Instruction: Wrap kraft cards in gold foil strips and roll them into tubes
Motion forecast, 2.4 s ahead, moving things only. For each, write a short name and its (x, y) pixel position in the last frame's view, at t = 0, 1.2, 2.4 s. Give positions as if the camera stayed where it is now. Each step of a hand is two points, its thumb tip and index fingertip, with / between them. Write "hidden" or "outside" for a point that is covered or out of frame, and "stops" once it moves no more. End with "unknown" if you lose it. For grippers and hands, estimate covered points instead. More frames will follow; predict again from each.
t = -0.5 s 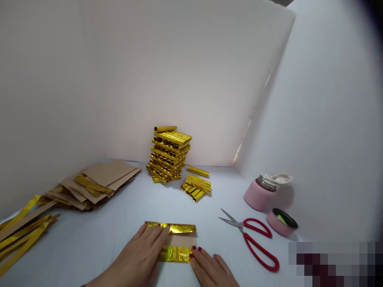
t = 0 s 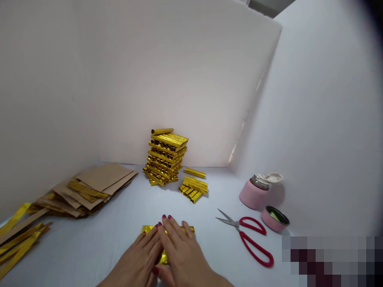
gold foil-wrapped kraft card: (166, 244) (168, 244) (163, 251)
left hand: (158, 262)/(171, 236) (184, 264)/(174, 230) (158, 228)/(170, 215)
right hand: (157, 268)/(160, 228) (178, 253)/(179, 225) outside/(152, 272)

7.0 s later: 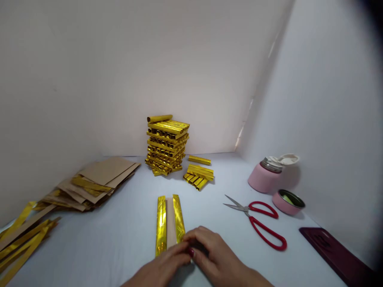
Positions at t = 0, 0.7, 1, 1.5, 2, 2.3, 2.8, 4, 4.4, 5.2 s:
left hand: outside/(196, 257) (162, 273)/(167, 273) (165, 261)/(170, 273) (155, 263)/(170, 263) (159, 261)/(170, 265) (168, 262)/(177, 266) (166, 264)/(178, 264) unknown
right hand: (192, 254)/(183, 248) (184, 263)/(180, 269) (184, 261)/(180, 266) (189, 251)/(186, 263) (187, 250)/(185, 260) (184, 255)/(182, 265) (187, 257)/(184, 266) (182, 260)/(175, 261) (190, 264)/(186, 266) (188, 269)/(189, 272)

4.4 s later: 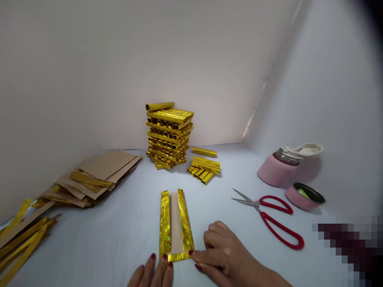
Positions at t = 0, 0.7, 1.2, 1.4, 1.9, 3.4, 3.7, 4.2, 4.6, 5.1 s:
gold foil-wrapped kraft card: (175, 226) (181, 221) (193, 226) (193, 227) (190, 223) (191, 229) (181, 246) (184, 250) (184, 254) (185, 259)
right hand: (197, 262)/(194, 264) (196, 270)/(197, 271) outside/(181, 274) (192, 273)/(183, 261) (222, 236)/(209, 224) (182, 256)/(190, 214) (179, 267)/(185, 244) (184, 244)/(171, 220) (189, 244)/(176, 220) (190, 259)/(179, 222)

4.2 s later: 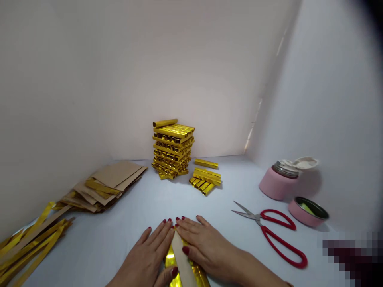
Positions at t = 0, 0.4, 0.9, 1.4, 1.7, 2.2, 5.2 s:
gold foil-wrapped kraft card: (183, 259) (182, 263) (183, 268) (184, 271) (184, 269) (185, 274) (181, 257)
left hand: (177, 268)/(178, 232) (175, 268)/(174, 241) outside/(175, 241) (176, 285)/(180, 242) (177, 281)/(178, 283) outside unknown
right hand: (182, 252)/(171, 228) (187, 253)/(176, 229) (187, 267)/(179, 231) (187, 272)/(182, 231) (188, 274)/(183, 239) outside (202, 286)/(193, 256)

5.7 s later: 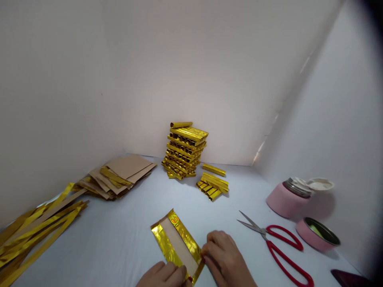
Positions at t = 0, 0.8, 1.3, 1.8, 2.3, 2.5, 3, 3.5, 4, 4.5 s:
gold foil-wrapped kraft card: (179, 246) (180, 250) (192, 259) (192, 260) (194, 256) stops
right hand: (208, 250)/(203, 257) (202, 269)/(197, 265) (222, 263)/(211, 257) (225, 274)/(217, 275) (227, 276)/(219, 280) (228, 273)/(219, 278) (225, 275)/(216, 276) (226, 277)/(219, 280) (226, 273)/(220, 280) (228, 272)/(221, 278)

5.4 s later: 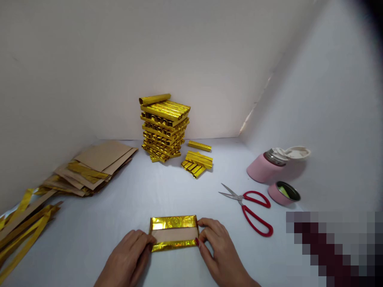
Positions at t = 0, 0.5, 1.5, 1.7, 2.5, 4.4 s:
left hand: (150, 247)/(155, 248) (146, 265)/(156, 255) (147, 253)/(151, 257) (148, 250)/(152, 250) (152, 254)/(168, 239) (152, 256)/(163, 251)
right hand: (205, 239)/(200, 245) (204, 245)/(199, 249) (205, 244)/(202, 250) (206, 243)/(201, 247) (205, 239)/(202, 244) (192, 258)/(182, 256)

